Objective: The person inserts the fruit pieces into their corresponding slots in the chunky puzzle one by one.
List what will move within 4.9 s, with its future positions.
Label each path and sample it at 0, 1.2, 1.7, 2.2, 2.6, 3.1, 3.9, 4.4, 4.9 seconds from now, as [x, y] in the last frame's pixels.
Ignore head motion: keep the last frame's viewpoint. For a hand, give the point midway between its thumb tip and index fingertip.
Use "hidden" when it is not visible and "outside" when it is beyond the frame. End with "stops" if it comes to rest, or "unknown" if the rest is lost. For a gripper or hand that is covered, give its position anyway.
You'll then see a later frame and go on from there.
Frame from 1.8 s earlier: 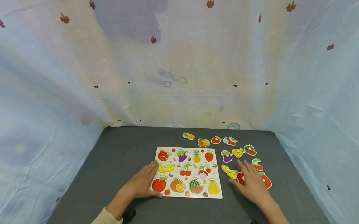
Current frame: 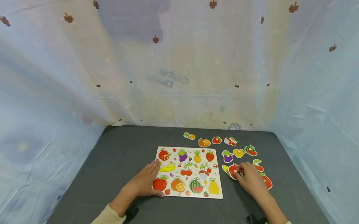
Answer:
red pomegranate puzzle piece: [235, 171] [200, 156] [187, 155] [178, 153] [172, 152] [166, 152] [164, 154] stops
right hand: [233, 175] [199, 160] [186, 159] [177, 157] [171, 154] [165, 154] [162, 156] stops

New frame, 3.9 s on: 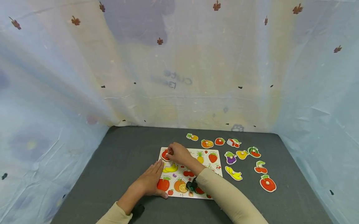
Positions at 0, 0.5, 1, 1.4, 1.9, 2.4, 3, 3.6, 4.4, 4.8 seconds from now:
right hand: [165, 156] [164, 156] [165, 157] [171, 157] [185, 155] [203, 157] [226, 159] [230, 160] [229, 160] [227, 158]

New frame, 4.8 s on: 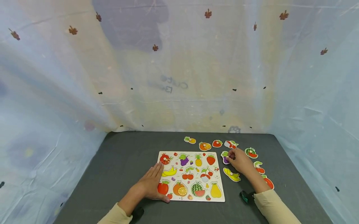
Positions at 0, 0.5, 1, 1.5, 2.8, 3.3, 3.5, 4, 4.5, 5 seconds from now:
purple grapes puzzle piece: [226, 157] [215, 156] [203, 157] [194, 159] [184, 160] stops
right hand: [225, 159] [214, 158] [202, 158] [193, 160] [181, 161] [181, 160] [181, 160] [181, 161] [185, 152] [186, 145]

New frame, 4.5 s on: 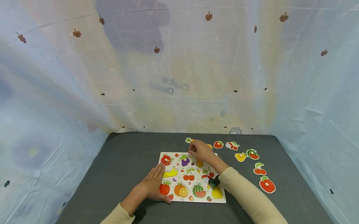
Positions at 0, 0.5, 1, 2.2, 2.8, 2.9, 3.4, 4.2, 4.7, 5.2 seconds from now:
yellow pineapple puzzle piece: [190, 141] [190, 141] [191, 141] [190, 142] [191, 143] [191, 143] [192, 144] [195, 150] [197, 156] [198, 160]
right hand: [187, 153] [187, 146] [188, 141] [188, 143] [189, 144] [189, 145] [190, 146] [192, 152] [195, 157] [196, 160]

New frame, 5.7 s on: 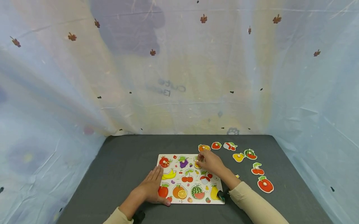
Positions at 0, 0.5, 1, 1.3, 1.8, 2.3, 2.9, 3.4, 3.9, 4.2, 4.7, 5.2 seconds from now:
right hand: [195, 164] [195, 164] [195, 164] [195, 164] [201, 155] [210, 149] [214, 146] [215, 146] [215, 147] stops

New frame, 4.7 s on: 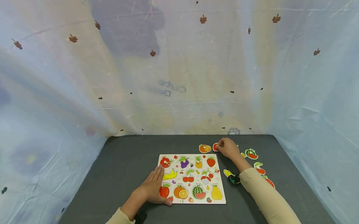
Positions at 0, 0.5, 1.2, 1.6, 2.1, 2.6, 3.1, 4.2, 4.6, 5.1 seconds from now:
red strawberry puzzle piece: [217, 147] [216, 148] [212, 155] [211, 159] stops
right hand: [216, 147] [215, 149] [211, 156] [210, 159] [210, 161] [209, 162] [209, 163] [214, 163] [220, 164] [227, 168]

